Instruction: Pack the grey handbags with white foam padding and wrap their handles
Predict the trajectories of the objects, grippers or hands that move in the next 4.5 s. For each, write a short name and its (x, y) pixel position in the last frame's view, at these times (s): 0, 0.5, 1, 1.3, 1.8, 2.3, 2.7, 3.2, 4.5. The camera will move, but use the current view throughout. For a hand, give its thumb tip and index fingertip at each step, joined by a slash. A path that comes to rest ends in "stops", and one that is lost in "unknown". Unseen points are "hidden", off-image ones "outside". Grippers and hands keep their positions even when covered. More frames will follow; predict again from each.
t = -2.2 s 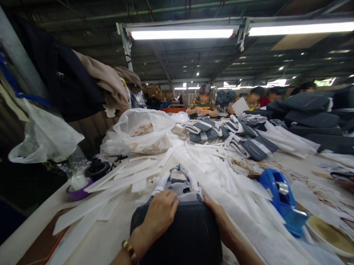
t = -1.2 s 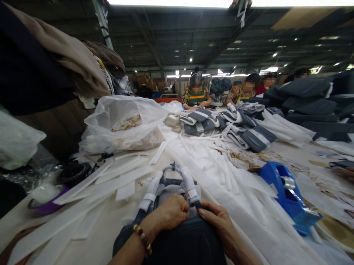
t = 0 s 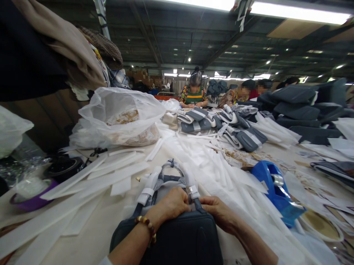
dark grey handbag with wrapped handles: (168, 230) (167, 231) (172, 235) (172, 236) (170, 237) (171, 239) (170, 236) (170, 233) (170, 227)
left hand: (188, 212)/(185, 213) (191, 209)/(187, 213) (198, 248)/(184, 215) (197, 245)/(184, 214) (195, 241)/(180, 222) (163, 223)/(160, 198) (142, 237)/(141, 205) (147, 230)/(143, 213) (145, 223)/(139, 211)
right hand: (197, 208)/(191, 208) (194, 208)/(190, 213) (204, 212)/(199, 216) (207, 213)/(205, 215) (213, 222)/(209, 224) (194, 231)/(196, 220) (194, 229)/(197, 221) (193, 224)/(194, 217) (194, 222)/(191, 209)

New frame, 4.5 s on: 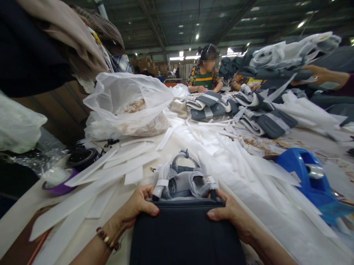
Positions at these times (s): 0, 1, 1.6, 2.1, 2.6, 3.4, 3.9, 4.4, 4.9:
left hand: (158, 214)/(152, 201) (166, 199)/(160, 192) (165, 186)/(165, 184) (165, 184)/(163, 182) (165, 183)/(163, 182) (164, 185)/(162, 181) (164, 186)/(162, 182) (164, 186)/(160, 184) (164, 187)/(160, 185)
right hand: (212, 216)/(207, 201) (201, 204)/(202, 199) (202, 206)/(202, 199) (199, 201)/(202, 193) (177, 183)/(174, 186) (173, 181)/(169, 183) stops

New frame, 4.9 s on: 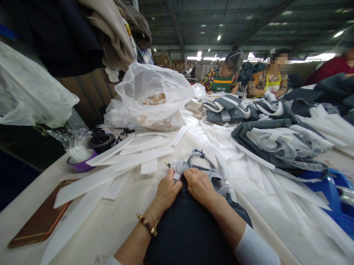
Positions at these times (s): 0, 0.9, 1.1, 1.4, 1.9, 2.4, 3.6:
dark grey handbag with wrapped handles: (195, 216) (196, 216) (198, 215) (198, 215) (198, 213) (200, 206) (201, 205)
left hand: (179, 182)/(176, 179) (179, 180)/(176, 177) (180, 181)/(181, 177) (181, 181)/(183, 176) (179, 180)/(180, 177) (181, 178)/(178, 178) (187, 185)/(193, 176)
right hand: (190, 177)/(185, 180) (190, 195)/(190, 191) (191, 211)/(190, 196) (191, 204)/(189, 195) (194, 180)/(188, 180) (192, 182)/(184, 180) (194, 187)/(187, 183)

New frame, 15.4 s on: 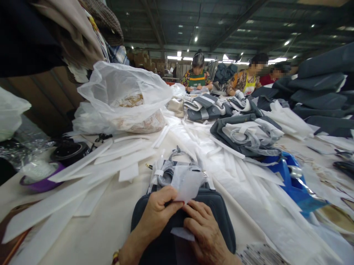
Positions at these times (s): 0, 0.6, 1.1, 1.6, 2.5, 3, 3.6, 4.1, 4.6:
translucent white wrapping strip: (185, 187) (184, 207) (185, 213) (184, 221) (184, 226) (184, 233) (183, 238) (183, 238) (183, 241)
left hand: (182, 200)/(183, 207) (182, 219)/(189, 225) (178, 227)/(190, 235) (181, 201)/(189, 195) (186, 246)/(191, 196) (188, 253)/(191, 196) (189, 249)/(190, 201) (188, 256)/(190, 201) (187, 259)/(190, 201)
right hand: (194, 232)/(185, 231) (200, 244)/(188, 244) (199, 241)/(189, 244) (201, 249)/(188, 254) outside outside outside outside outside

